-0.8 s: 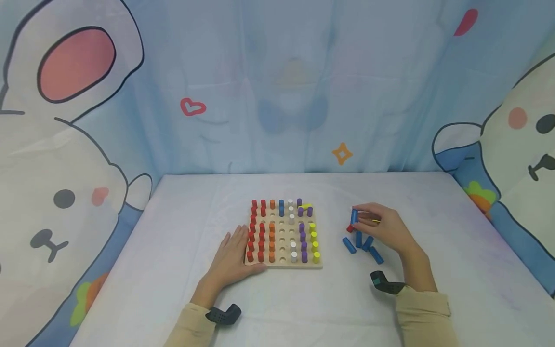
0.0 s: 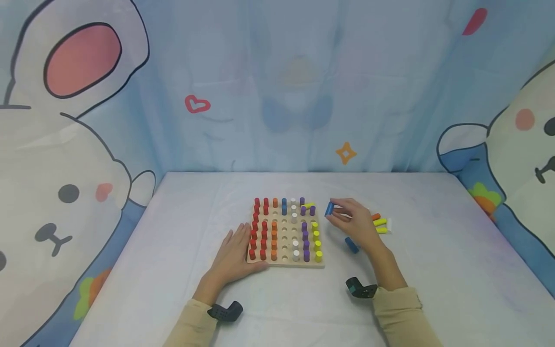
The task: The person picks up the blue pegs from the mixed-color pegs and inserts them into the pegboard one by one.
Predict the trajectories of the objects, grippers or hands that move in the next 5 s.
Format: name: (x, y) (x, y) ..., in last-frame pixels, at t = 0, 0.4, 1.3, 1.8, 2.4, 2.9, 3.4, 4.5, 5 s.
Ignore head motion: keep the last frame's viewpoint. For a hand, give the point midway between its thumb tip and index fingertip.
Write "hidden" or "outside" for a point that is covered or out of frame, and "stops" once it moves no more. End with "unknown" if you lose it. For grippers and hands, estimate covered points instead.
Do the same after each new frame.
blue wooden peg: (330, 209) (320, 208) (287, 220) stops
right hand: (342, 207) (331, 207) (305, 217) (302, 218) (300, 222) (299, 220) (297, 220) (346, 205) (381, 222)

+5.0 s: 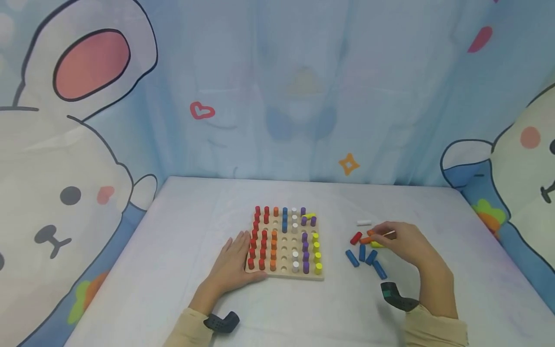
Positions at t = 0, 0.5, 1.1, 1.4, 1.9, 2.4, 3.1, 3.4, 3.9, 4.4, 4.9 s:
blue wooden peg: (371, 257) (371, 257) (372, 256) (372, 255) (374, 254) (378, 251) (373, 236) (367, 235) (352, 229) (340, 228) (329, 230)
right hand: (383, 234) (389, 252) (385, 257) (384, 257) (386, 256) (390, 250) (382, 237) (376, 235) (362, 227) (351, 227) (337, 231)

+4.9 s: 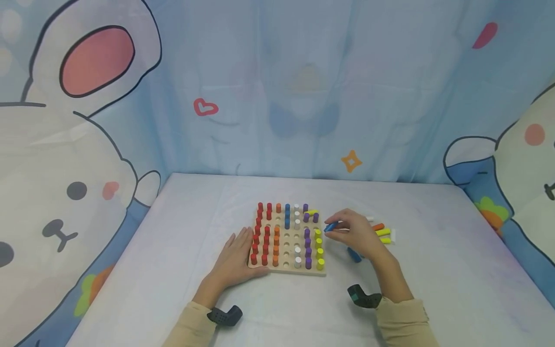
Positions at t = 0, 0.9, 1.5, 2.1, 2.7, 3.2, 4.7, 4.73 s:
blue wooden peg: (331, 227) (305, 229) (288, 230) stops
right hand: (340, 227) (320, 228) (303, 226) (301, 232) (300, 231) (299, 230) (324, 224) (327, 224)

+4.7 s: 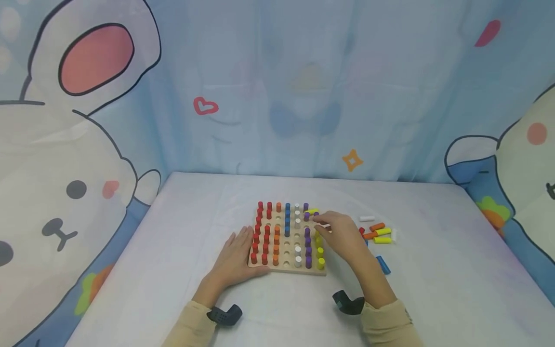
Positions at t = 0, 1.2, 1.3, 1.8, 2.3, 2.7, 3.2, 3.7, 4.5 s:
blue wooden peg: (383, 265) (383, 265) (383, 265) (383, 265) (384, 267) (384, 267) (382, 262) (379, 260) (379, 255)
right hand: (327, 223) (384, 228) (388, 232) (393, 249) (389, 255) (390, 255) (389, 251) (387, 249) (389, 255)

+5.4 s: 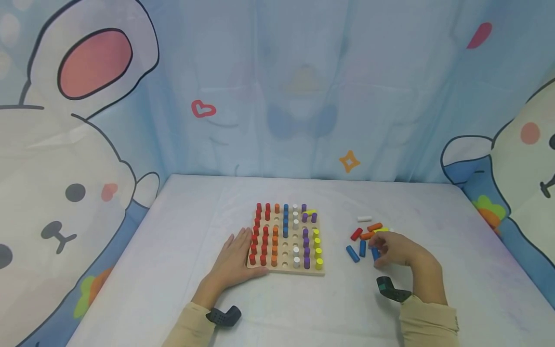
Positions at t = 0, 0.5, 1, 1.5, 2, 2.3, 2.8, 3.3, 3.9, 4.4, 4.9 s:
blue wooden peg: (376, 254) (373, 253) (370, 250) (369, 248) (361, 243) (353, 238) (347, 232) (327, 230) (316, 231) (311, 235) (309, 235)
right hand: (384, 254) (384, 253) (381, 252) (381, 248) (370, 242) (362, 237) (356, 230) (337, 230) (324, 230) (321, 237) (320, 235)

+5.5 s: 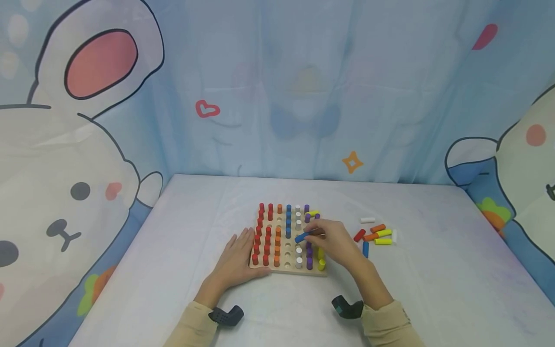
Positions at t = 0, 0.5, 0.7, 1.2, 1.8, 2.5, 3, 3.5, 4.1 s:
blue wooden peg: (302, 237) (294, 239) (292, 241) (290, 242) stops
right hand: (319, 234) (310, 237) (308, 238) (305, 239) (302, 240) (301, 240) (302, 239) (313, 230) (329, 223)

